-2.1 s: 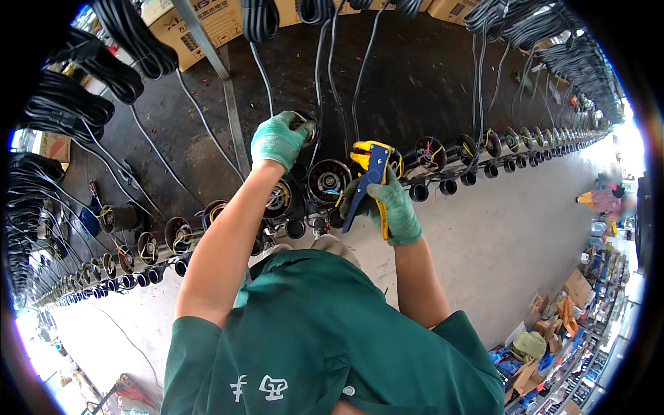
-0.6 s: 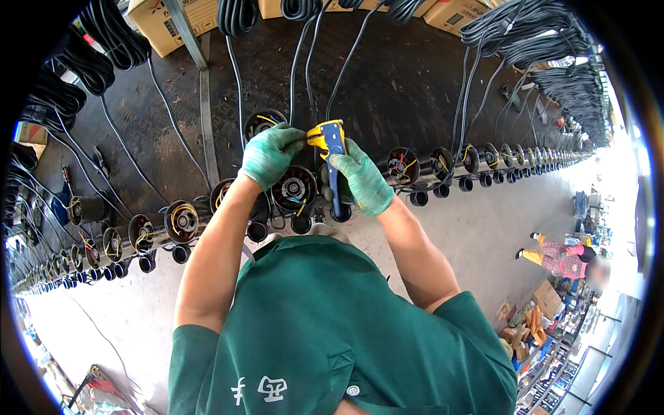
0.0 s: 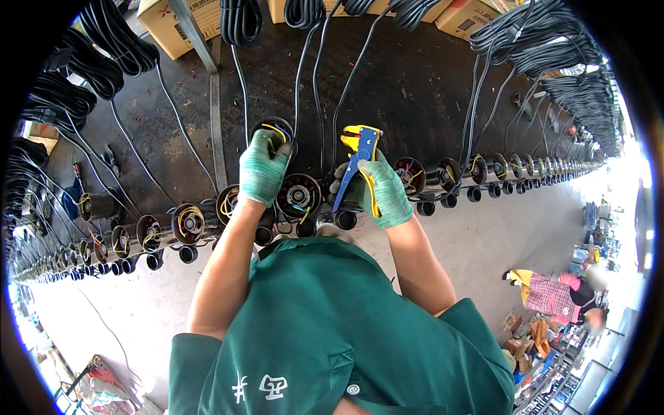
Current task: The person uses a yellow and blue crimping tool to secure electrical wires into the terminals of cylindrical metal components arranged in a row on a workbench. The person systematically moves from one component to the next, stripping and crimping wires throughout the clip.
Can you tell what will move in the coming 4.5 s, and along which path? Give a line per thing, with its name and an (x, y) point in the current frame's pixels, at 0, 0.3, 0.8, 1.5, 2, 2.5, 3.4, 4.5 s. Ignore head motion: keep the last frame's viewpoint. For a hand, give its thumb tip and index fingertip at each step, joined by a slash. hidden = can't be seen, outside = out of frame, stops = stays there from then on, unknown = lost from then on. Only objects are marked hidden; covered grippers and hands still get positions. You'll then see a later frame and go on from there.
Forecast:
yellow and blue wire stripper: (362, 161) (362, 162) (363, 168) (338, 166) (330, 163) (342, 157) (333, 168) (349, 158)
left hand: (289, 145)/(280, 139) (283, 134)/(282, 130) (280, 131)/(283, 135) (300, 153)/(300, 144) (299, 158)/(300, 146) (300, 152)/(300, 142) stops
right hand: (363, 163)/(352, 144) (361, 167)/(351, 148) (361, 173)/(352, 154) (333, 176)/(329, 150) (327, 168)/(322, 155) (343, 153)/(333, 144) (329, 166)/(324, 149) (351, 152)/(339, 143)

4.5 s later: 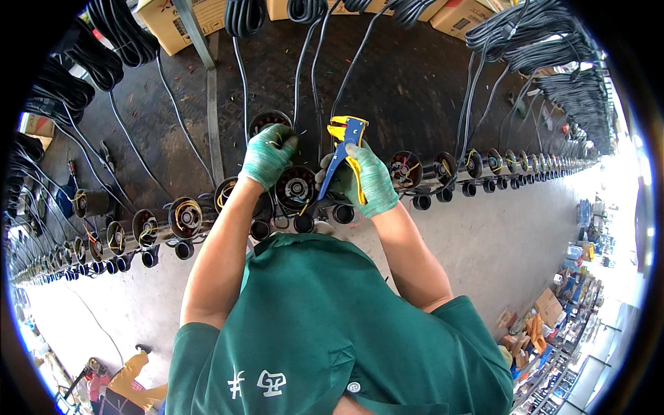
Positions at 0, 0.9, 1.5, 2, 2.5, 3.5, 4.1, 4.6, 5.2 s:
yellow and blue wire stripper: (348, 151) (367, 180) (335, 211) (324, 228) (323, 228) (338, 234) (332, 228) (345, 237) (345, 234)
left hand: (295, 141)/(294, 137) (287, 197)/(289, 188) (294, 205)/(293, 196) (299, 207)/(302, 198) (299, 208)/(304, 198) (307, 206)/(311, 195) stops
right hand: (350, 145)/(338, 137) (362, 187)/(355, 167) (333, 233)/(330, 196) (316, 242)/(319, 213) (316, 237)/(319, 222) (324, 243)/(336, 217) (324, 237)/(330, 212) (338, 243)/(340, 217) (335, 240)/(340, 216)

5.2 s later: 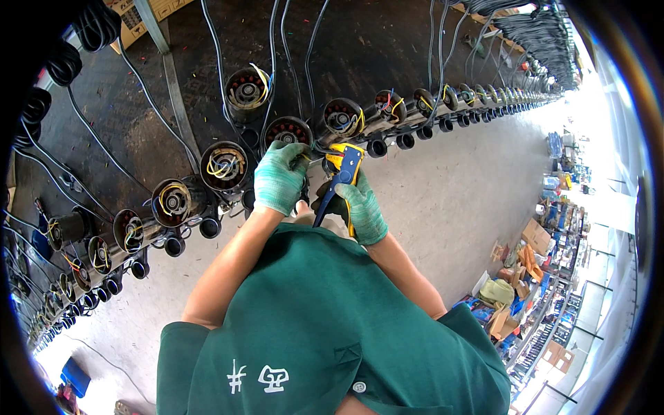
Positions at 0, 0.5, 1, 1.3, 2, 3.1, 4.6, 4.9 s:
yellow and blue wire stripper: (345, 178) (341, 176) (343, 173) (350, 180) (344, 176) (396, 141) (405, 142) (396, 145)
left hand: (302, 161)/(303, 146) (299, 162)/(307, 150) (299, 162)/(306, 150) (299, 159)/(303, 146) (294, 154)/(297, 143) (336, 128)/(332, 117) (355, 133)/(359, 124) (359, 129)/(362, 120)
right hand: (338, 185)/(334, 163) (337, 185)/(331, 163) (340, 174)/(330, 161) (355, 180)/(336, 164) (340, 181)/(332, 158) (391, 147)/(388, 129) (401, 146)/(397, 130) (395, 152)/(389, 133)

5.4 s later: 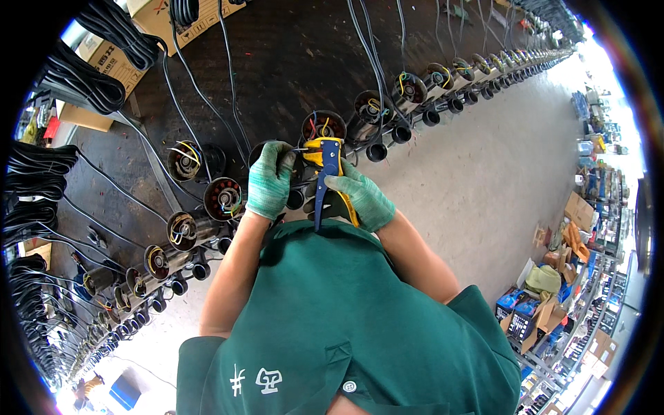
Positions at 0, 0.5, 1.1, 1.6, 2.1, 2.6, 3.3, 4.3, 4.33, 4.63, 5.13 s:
yellow and blue wire stripper: (330, 172) (325, 171) (332, 177) (328, 175) (331, 171) (339, 172) (316, 171) (352, 161) (352, 162) (343, 167) (331, 175)
left hand: (292, 155)/(289, 148) (291, 158)/(288, 152) (289, 158)/(287, 152) (292, 162)/(289, 156) (294, 162)/(291, 158) (285, 155)/(286, 151) (284, 155)/(284, 149) (288, 165)/(284, 146) (287, 167)/(284, 145) (277, 166)/(284, 147) (294, 164)/(291, 157)
right hand: (328, 179)/(320, 159) (318, 176)/(313, 155) (333, 178)/(318, 169) (328, 180)/(316, 164) (329, 176)/(318, 171) (332, 181)/(327, 159) (310, 179)/(304, 156) (344, 168)/(341, 146) (343, 169)/(340, 147) (337, 174)/(334, 154) (326, 186)/(317, 162)

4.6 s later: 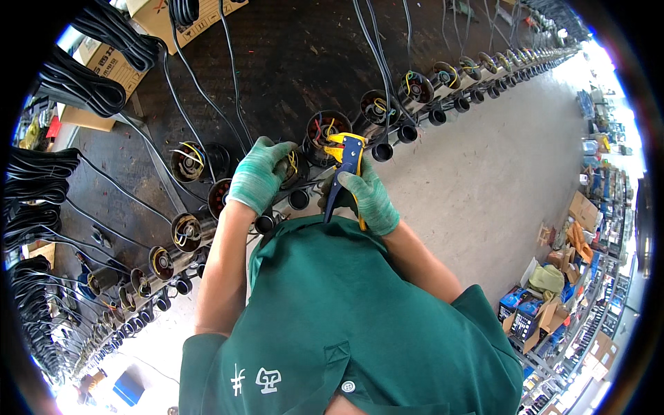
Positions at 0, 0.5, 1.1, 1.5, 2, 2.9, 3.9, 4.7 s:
yellow and blue wire stripper: (349, 168) (336, 176) (329, 172) (337, 173) (388, 154) (376, 160) (394, 160) (385, 161)
left hand: (281, 167)/(288, 147) (299, 165)/(295, 157) (295, 166)/(295, 159) (291, 164)/(292, 159) (308, 145)/(301, 132) (339, 152)/(340, 141) (338, 151)/(338, 136) (317, 147)/(313, 138)
right hand: (342, 175)/(339, 154) (331, 188)/(322, 162) (327, 181)/(316, 159) (335, 182)/(321, 161) (383, 161)/(378, 141) (376, 171)/(366, 144) (396, 163)/(379, 147) (383, 169)/(371, 145)

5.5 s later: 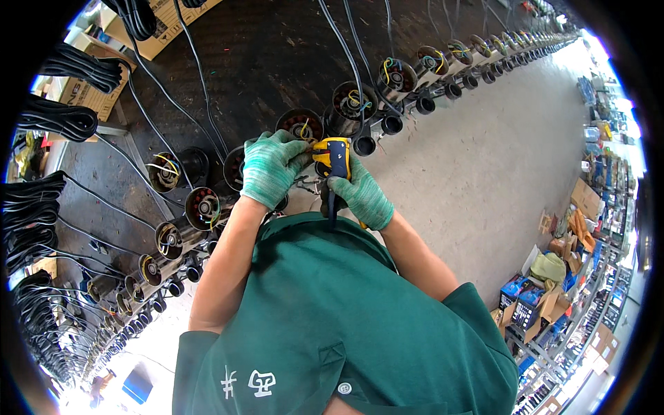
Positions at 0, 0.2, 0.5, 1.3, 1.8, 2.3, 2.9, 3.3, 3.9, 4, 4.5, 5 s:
yellow and blue wire stripper: (337, 170) (337, 171) (349, 170) (337, 167) (353, 170) (341, 166) (331, 165) (330, 163) (329, 164) (329, 163) (337, 139) (327, 134)
left hand: (302, 158)/(302, 147) (303, 158)/(304, 147) (303, 152)/(303, 141) (302, 154)/(304, 144) (301, 151)/(302, 140) (295, 147)/(298, 134) (300, 152)/(302, 139) (300, 149)/(303, 135) (299, 151)/(302, 134) (298, 150)/(302, 134) (293, 147)/(297, 136) (299, 154)/(302, 142)
right hand: (331, 180)/(330, 153) (333, 176)/(332, 150) (345, 172)/(336, 157) (332, 170)/(327, 153) (354, 168)/(336, 166) (332, 176)/(332, 145) (321, 171)/(325, 149) (318, 169)/(325, 149) (319, 168)/(325, 149) (319, 168)/(325, 150) (318, 160)/(336, 126) (309, 147)/(322, 120)

